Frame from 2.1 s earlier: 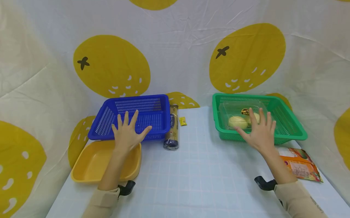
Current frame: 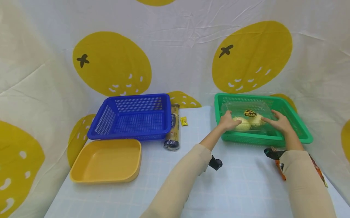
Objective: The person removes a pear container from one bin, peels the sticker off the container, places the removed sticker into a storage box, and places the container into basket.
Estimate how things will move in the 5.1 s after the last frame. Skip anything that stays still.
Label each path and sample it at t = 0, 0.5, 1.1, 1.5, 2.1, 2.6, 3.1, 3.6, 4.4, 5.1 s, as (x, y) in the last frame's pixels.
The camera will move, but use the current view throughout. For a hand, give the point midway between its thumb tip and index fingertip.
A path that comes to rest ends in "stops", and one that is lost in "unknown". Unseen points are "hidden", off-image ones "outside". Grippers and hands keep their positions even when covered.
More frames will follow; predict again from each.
clear plastic container of pears: (249, 116) (251, 117) (254, 113) (252, 111) (247, 112) (235, 119) (221, 129) (204, 143) (193, 157) (198, 163)
black and gold sticker: (250, 113) (253, 113) (256, 108) (254, 106) (247, 105) (235, 114) (220, 124) (204, 137) (192, 153) (198, 159)
left hand: (238, 116) (236, 119) (238, 114) (236, 112) (224, 113) (209, 121) (193, 133) (175, 149) (165, 166) (172, 170)
right hand: (271, 114) (272, 115) (278, 111) (282, 110) (278, 114) (267, 122) (254, 132) (236, 147) (222, 162) (227, 168)

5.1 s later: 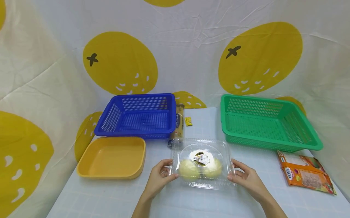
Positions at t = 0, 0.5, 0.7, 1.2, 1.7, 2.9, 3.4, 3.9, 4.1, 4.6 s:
left hand: (175, 169) (173, 158) (176, 154) (193, 151) (197, 152) (199, 153) (198, 153) stops
right hand: (230, 170) (231, 166) (230, 162) (227, 159) stops

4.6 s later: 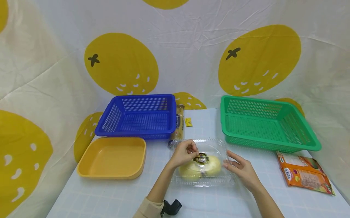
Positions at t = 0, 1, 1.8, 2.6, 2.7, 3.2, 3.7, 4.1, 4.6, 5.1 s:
black and gold sticker: (201, 159) (201, 159) (201, 158) (201, 158) (201, 158) (200, 154) (187, 155) (150, 152) (116, 157) (116, 160)
left hand: (196, 154) (195, 155) (195, 155) (194, 154) (194, 154) (192, 153) (177, 152) (141, 150) (108, 156) (109, 158)

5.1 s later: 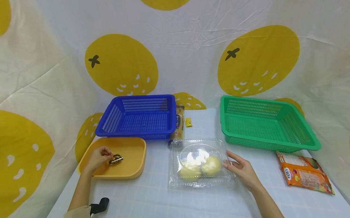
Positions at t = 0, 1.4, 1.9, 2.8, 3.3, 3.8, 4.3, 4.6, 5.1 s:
clear plastic container of pears: (200, 163) (200, 163) (200, 163) (200, 163) (200, 163) (199, 165) (195, 160) (188, 151) (177, 131)
left hand: (109, 158) (120, 156) (137, 150) (173, 161) (174, 161) (171, 163) (163, 157) (157, 147) (147, 127)
right hand: (226, 159) (226, 159) (226, 159) (226, 159) (226, 159) (228, 161) (226, 157) (221, 147) (207, 125)

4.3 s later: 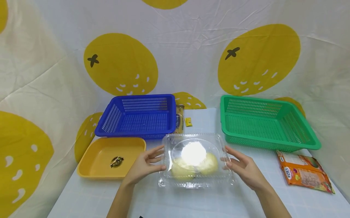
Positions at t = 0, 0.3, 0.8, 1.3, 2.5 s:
clear plastic container of pears: (195, 160) (189, 151) (177, 131) (165, 113) hidden
left hand: (163, 158) (157, 148) (147, 127) (135, 108) unknown
right hand: (227, 157) (221, 147) (207, 125) (191, 106) unknown

